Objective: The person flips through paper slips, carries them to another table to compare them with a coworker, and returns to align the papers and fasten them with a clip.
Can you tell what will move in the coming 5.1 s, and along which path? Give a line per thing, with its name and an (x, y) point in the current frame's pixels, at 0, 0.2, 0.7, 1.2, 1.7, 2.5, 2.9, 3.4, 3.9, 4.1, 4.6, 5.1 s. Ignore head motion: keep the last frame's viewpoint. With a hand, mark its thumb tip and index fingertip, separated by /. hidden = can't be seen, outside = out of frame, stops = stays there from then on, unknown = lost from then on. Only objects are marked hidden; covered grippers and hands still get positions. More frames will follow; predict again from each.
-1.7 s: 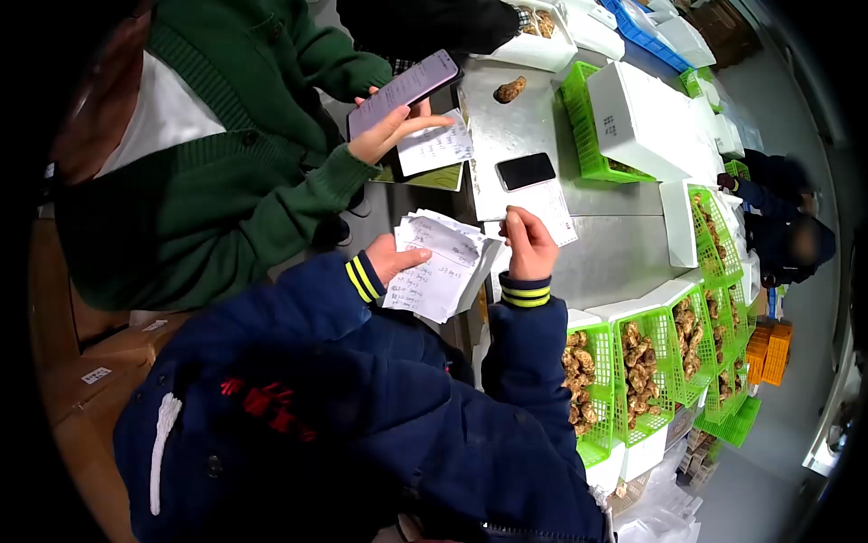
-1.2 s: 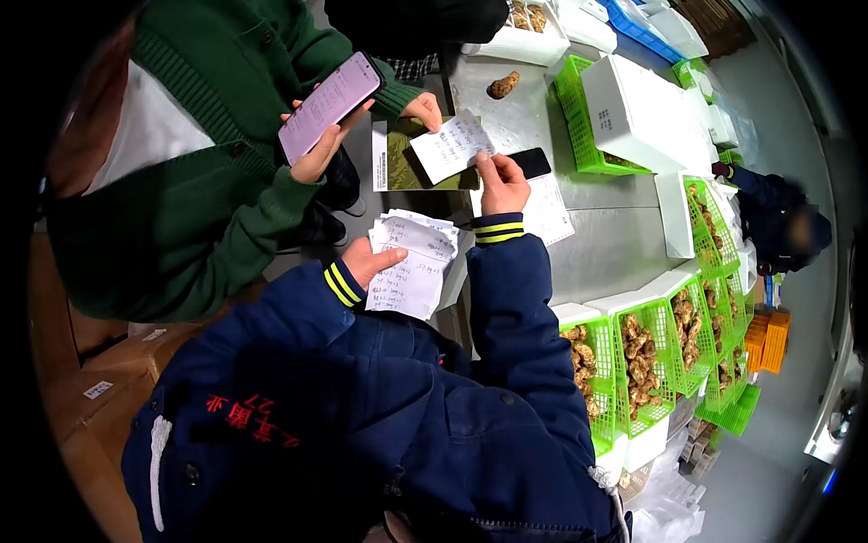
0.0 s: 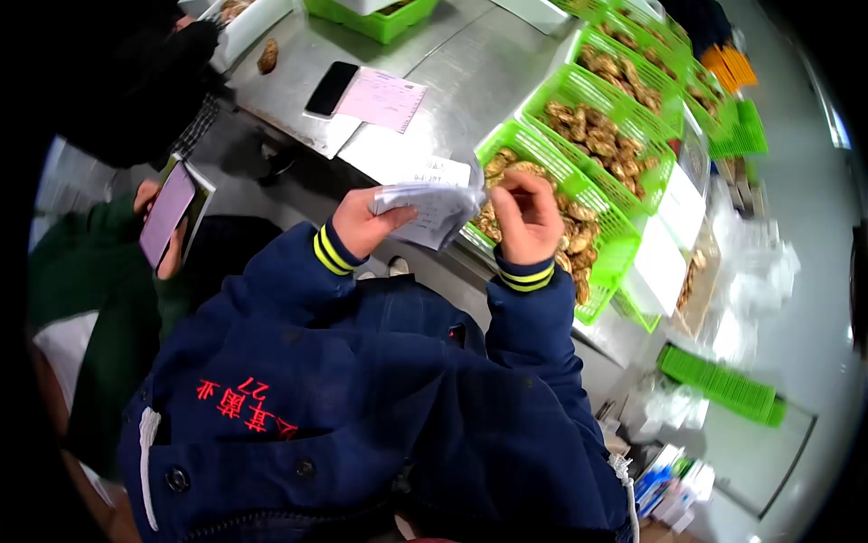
stack of white paper slips: (431, 212) (471, 266) (504, 381) (574, 447) (601, 474) (662, 448) (669, 444) (677, 453) (697, 441) (704, 430) (704, 433) (700, 442)
small handwritten paper slip: (434, 172) (469, 242) (542, 368) (609, 441) (619, 473) (671, 447) (678, 443) (685, 456) (702, 439) (708, 430) (706, 435) hidden
left hand: (412, 216)/(422, 200) (421, 275)/(445, 258) (493, 371)/(515, 373) (572, 429)/(583, 442) (604, 460)/(608, 469) (667, 436)/(671, 440) (673, 434)/(673, 435) (681, 448)/(679, 447) (702, 432)/(699, 433) (706, 424)/(705, 424) (707, 427)/(706, 427) (702, 442)/(697, 443)
right hand: (493, 195)/(507, 178) (532, 260)/(553, 235) (547, 377)/(553, 367) (615, 446)/(614, 439) (618, 479)/(619, 475) (668, 457)/(668, 453) (675, 451)/(674, 447) (681, 461)/(681, 459) (700, 444)/(700, 441) (707, 436)/(707, 433) (705, 438)/(704, 436) (698, 448)/(698, 447)

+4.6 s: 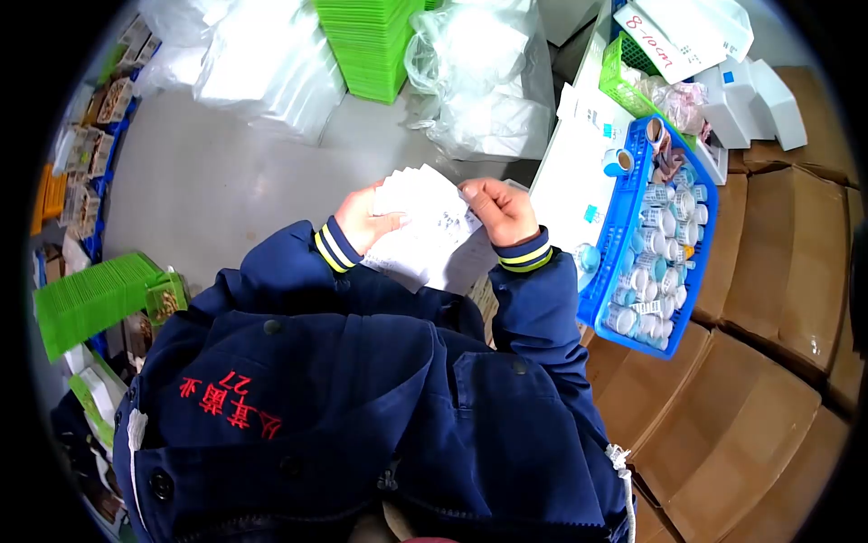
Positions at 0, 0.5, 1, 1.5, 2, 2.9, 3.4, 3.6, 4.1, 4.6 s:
stack of white paper slips: (429, 233) (515, 140) (537, 77) (560, 123) (575, 147) (567, 157) (577, 163) (577, 164) (575, 161) (578, 157)
turquoise binder clip: (591, 213) (591, 213) (591, 213) (594, 214) (611, 180) (609, 172) (611, 187) (610, 191) (609, 189) (605, 184)
left hand: (405, 209)/(414, 189) (522, 117)/(528, 123) (546, 65)/(550, 79) (571, 105)/(569, 114) (586, 135)/(584, 143) (584, 150)/(581, 156) (571, 138)/(573, 153) (567, 134)/(575, 157) (578, 149)/(585, 163) (585, 153)/(597, 164)
right hand: (468, 193)/(459, 195) (549, 126)/(546, 115) (571, 82)/(570, 79) (598, 220)/(607, 226) (618, 195)/(616, 194) (619, 179)/(619, 179) (627, 193)/(621, 193) (626, 197)/(621, 199) (625, 196)/(620, 197) (621, 189)/(615, 190)

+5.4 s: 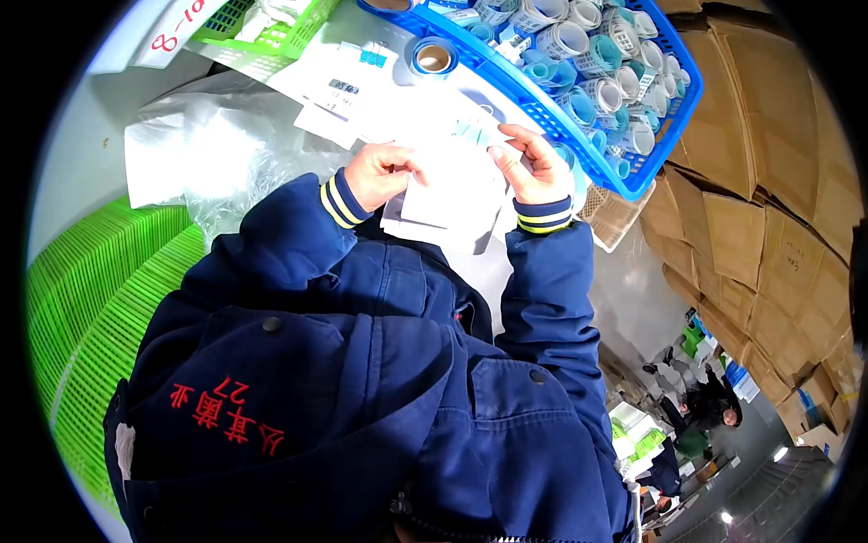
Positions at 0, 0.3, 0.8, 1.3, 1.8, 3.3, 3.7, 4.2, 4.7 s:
stack of white paper slips: (445, 190) (447, 186) (444, 176) (443, 177) (440, 183) (438, 150) stops
turquoise binder clip: (472, 132) (473, 129) (479, 123) (479, 123) (473, 128) (464, 115) hidden hidden hidden
left hand: (406, 177)/(426, 183) (399, 175)/(417, 182) (406, 150)/(420, 94) (419, 154)/(417, 101) (417, 159)/(433, 146) (396, 135)/(399, 126) (408, 144)/(417, 136) (393, 143)/(395, 142) (390, 167)/(391, 159)
right hand: (494, 154)/(500, 134) (500, 151)/(505, 132) (508, 147)/(513, 124) (508, 147)/(516, 123) (504, 154)/(513, 130) (467, 149)/(469, 147) (495, 118)/(498, 117) (503, 110)/(505, 109) (510, 108)/(508, 108)

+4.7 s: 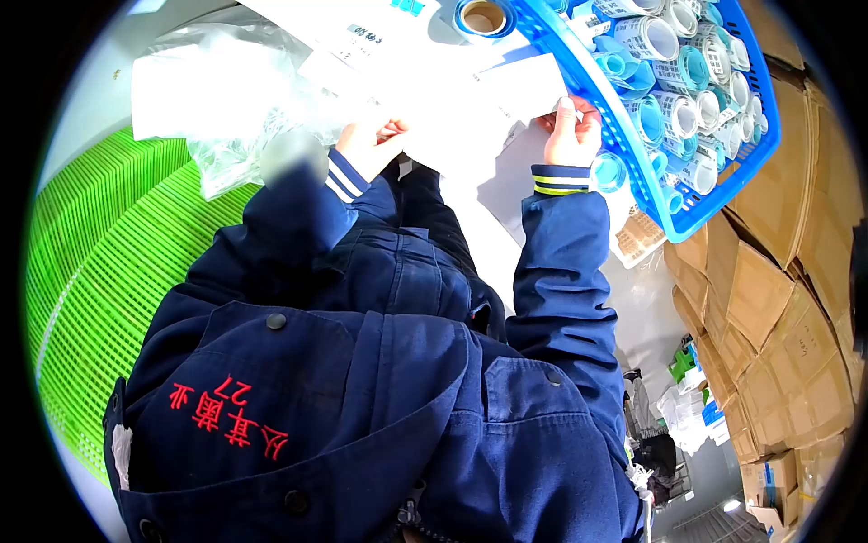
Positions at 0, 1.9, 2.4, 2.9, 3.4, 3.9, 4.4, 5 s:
left hand: (406, 139)/(409, 130) (403, 155)/(402, 137) (412, 156)/(417, 135) (411, 154)/(417, 124) (421, 141)/(421, 108) (432, 101)/(444, 82) (409, 110)/(420, 108) (409, 112)/(418, 109)
right hand: (568, 100)/(566, 98) (563, 103)/(565, 102) (563, 103)/(564, 101) (556, 102)/(560, 101) (557, 107)/(560, 105) (480, 167)/(511, 109) (535, 107)/(536, 110) (554, 105)/(552, 106)

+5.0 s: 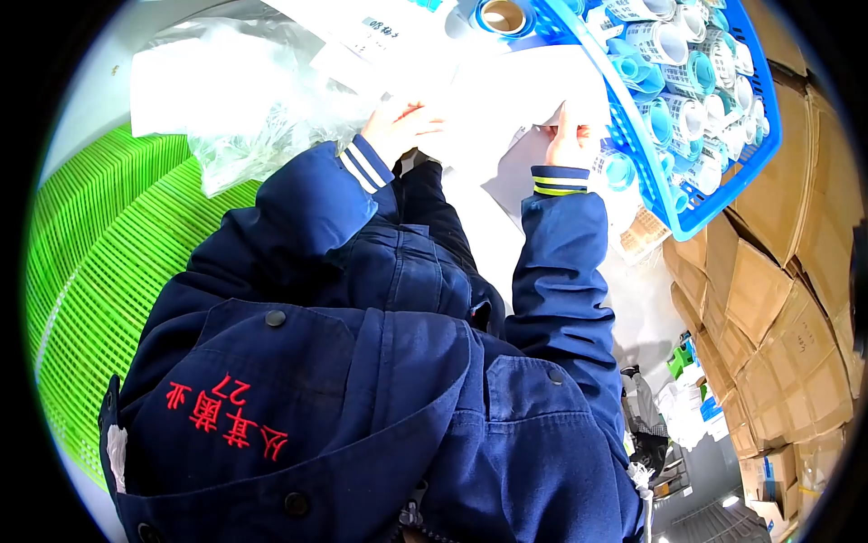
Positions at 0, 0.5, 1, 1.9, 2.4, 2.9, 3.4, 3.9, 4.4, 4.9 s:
left hand: (427, 107)/(434, 105) (428, 107)/(434, 105) (427, 108)/(433, 105) (422, 151)/(420, 136) (422, 153)/(420, 132) (427, 136)/(438, 113) (427, 134)/(435, 109) unknown

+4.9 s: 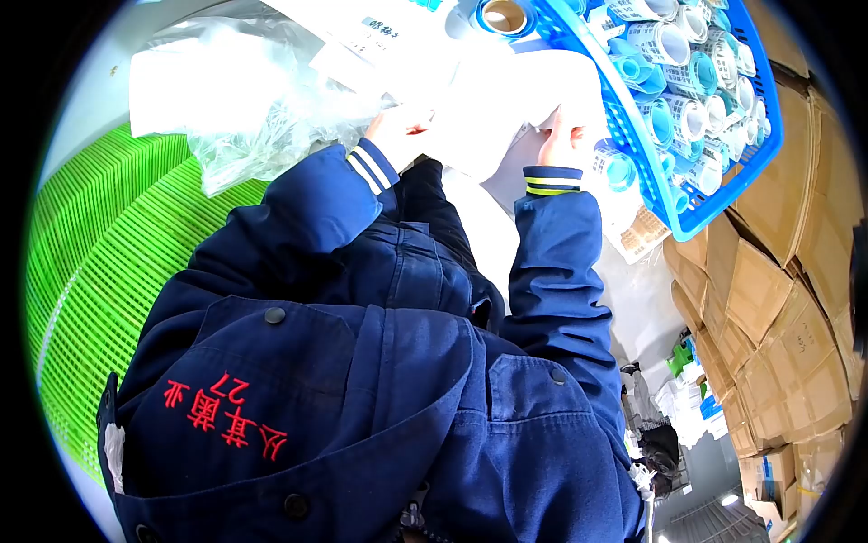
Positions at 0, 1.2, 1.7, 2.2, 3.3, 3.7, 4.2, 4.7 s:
left hand: (431, 134)/(434, 110) (431, 134)/(436, 111) (431, 133)/(435, 109) (467, 89)/(477, 71) (449, 100)/(445, 72) (471, 81)/(477, 51) (445, 94)/(451, 70) (443, 105)/(445, 90)
right hand: (567, 107)/(567, 105) (565, 110)/(570, 102) (565, 111)/(565, 106) (519, 164)/(558, 106) (558, 108)/(561, 100) (517, 110)/(529, 98) (517, 98)/(531, 86) (521, 95)/(534, 84)

